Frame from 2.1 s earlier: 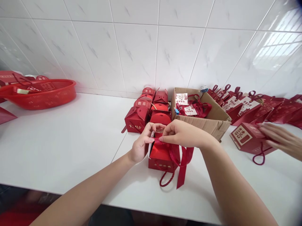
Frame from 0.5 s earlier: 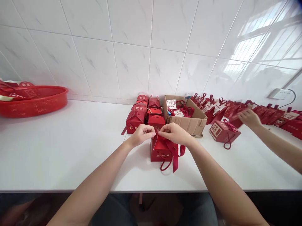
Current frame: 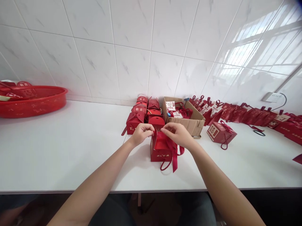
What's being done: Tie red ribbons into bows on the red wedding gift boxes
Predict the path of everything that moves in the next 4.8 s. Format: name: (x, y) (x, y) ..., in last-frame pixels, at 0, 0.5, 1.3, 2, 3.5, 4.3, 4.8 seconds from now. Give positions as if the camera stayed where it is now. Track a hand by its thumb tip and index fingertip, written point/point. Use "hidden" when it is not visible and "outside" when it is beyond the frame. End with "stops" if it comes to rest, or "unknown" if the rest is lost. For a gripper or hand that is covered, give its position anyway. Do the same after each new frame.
red gift box with cord handle: (161, 149) (162, 147) (158, 142) (161, 139) (159, 142) stops
red satin ribbon: (172, 146) (155, 117) (151, 117) (159, 117) (163, 117) (174, 98) (174, 101)
left hand: (152, 133)/(152, 135) (146, 90)/(147, 92) (144, 91)/(145, 88) (156, 90)/(157, 87) (161, 88)/(162, 81) (174, 97)/(170, 86) (174, 99)/(169, 85)
right hand: (163, 129)/(165, 132) (182, 142)/(176, 150) (177, 105)/(177, 109) (190, 95)/(188, 96) (181, 94)/(175, 95) (175, 100)/(169, 100) (177, 95)/(172, 108)

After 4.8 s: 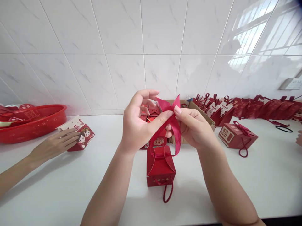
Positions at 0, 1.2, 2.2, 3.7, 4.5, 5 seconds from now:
red satin ribbon: (172, 116) (160, 140) (162, 135) (162, 160) (162, 160) (172, 158)
left hand: (171, 113)/(161, 96) (161, 129)/(154, 139) (157, 132)/(160, 128) (107, 165)/(104, 166) (133, 164)/(134, 157) (175, 153)/(165, 155)
right hand: (174, 109)/(170, 126) (166, 136)/(170, 144) (166, 132)/(178, 135) (212, 164)/(217, 171) (198, 157)/(194, 146) (180, 156)/(181, 161)

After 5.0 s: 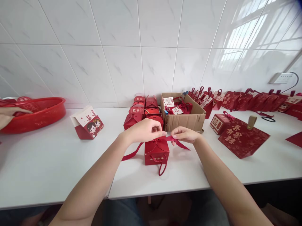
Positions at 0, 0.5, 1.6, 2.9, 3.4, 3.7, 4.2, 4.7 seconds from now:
red satin ribbon: (165, 139) (160, 133) (154, 133) (153, 136) (154, 136) (154, 136) (155, 139) (154, 140)
left hand: (168, 133)/(160, 136) (166, 131)/(158, 135) (152, 133)/(148, 130) (154, 137)/(152, 135) (153, 136)/(151, 136) (152, 136)/(152, 135) (155, 141)/(153, 139) (151, 139)/(152, 139)
right hand: (173, 138)/(174, 142) (165, 133)/(163, 133) (157, 136)/(155, 138) (154, 136)/(155, 136) (155, 137)/(154, 138) (155, 138)/(153, 142) (154, 137)/(153, 144) (160, 137)/(157, 135)

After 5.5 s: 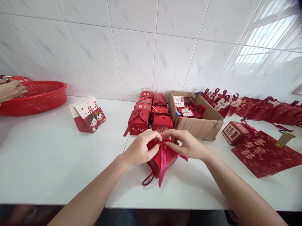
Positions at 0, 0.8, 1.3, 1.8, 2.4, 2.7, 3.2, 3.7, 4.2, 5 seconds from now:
red gift box with cord handle: (162, 159) (167, 167) (169, 163) (168, 163) (169, 164) (169, 163) (169, 164) (166, 163) (163, 165) (163, 167)
red satin ribbon: (163, 148) (170, 157) (173, 157) (174, 157) (174, 156) (175, 156) (174, 153) (169, 154) (166, 157) (166, 162)
left hand: (157, 145)/(161, 143) (161, 154)/(164, 153) (161, 152)/(163, 154) (160, 154)/(159, 157) (160, 153)/(163, 154) (166, 158)/(163, 158) (165, 155)/(163, 160) (165, 149)/(154, 157) (166, 154)/(148, 153) (165, 153)/(148, 152)
right hand: (168, 145)/(161, 140) (173, 152)/(168, 154) (182, 149)/(169, 157) (184, 149)/(172, 160) (182, 150)/(180, 150) (184, 155)/(187, 154) (173, 140)/(175, 143) (169, 139)/(167, 138) (174, 147)/(178, 147) (183, 185)/(196, 186)

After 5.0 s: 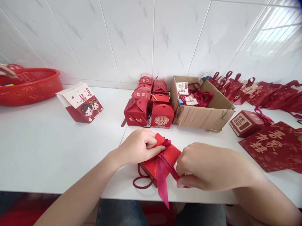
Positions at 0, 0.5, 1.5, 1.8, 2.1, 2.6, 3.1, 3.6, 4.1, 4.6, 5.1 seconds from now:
red gift box with cord handle: (159, 162) (160, 161) (159, 162) (157, 166) (155, 170) (153, 169) (154, 167) (154, 165) (155, 165) stops
red satin ribbon: (163, 157) (163, 154) (163, 156) (161, 159) (160, 160) (158, 161) (159, 161) (160, 160) (159, 160) (160, 155) (160, 155)
left hand: (162, 146)/(143, 146) (162, 147)/(143, 145) (162, 149)/(142, 146) (163, 151)/(142, 147) (164, 147)/(142, 149) (162, 142)/(143, 150) (159, 145)/(140, 146) (162, 143)/(141, 145) (159, 143)/(140, 141) (155, 128)/(142, 141) (155, 128)/(146, 144)
right hand: (181, 183)/(197, 185) (174, 141)/(170, 141) (160, 144)/(162, 134) (162, 143)/(162, 139) (165, 144)/(163, 143) (157, 154)/(159, 156) (158, 157)/(159, 158) (160, 152)/(164, 156) (160, 154)/(165, 160) (170, 137)/(166, 140) (169, 138)/(169, 138)

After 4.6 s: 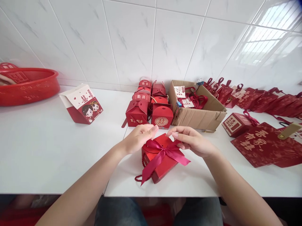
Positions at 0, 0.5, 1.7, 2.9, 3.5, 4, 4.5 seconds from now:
red gift box with cord handle: (160, 159) (160, 159) (161, 158) (163, 160) (165, 158) (241, 161) (237, 131)
red satin ribbon: (163, 152) (163, 152) (167, 151) (170, 152) (167, 150) (252, 154) (247, 124)
left hand: (158, 126)/(146, 140) (158, 126)/(150, 142) (169, 149)/(163, 150) (170, 149)/(165, 153) (149, 121)/(156, 127) (162, 131)/(166, 134) (166, 133)/(168, 136)
right hand: (171, 134)/(168, 139) (170, 136)/(170, 137) (170, 133)/(172, 134) (178, 125)/(175, 129) (185, 173)/(166, 132) (242, 174)/(251, 156) (230, 132)/(253, 130)

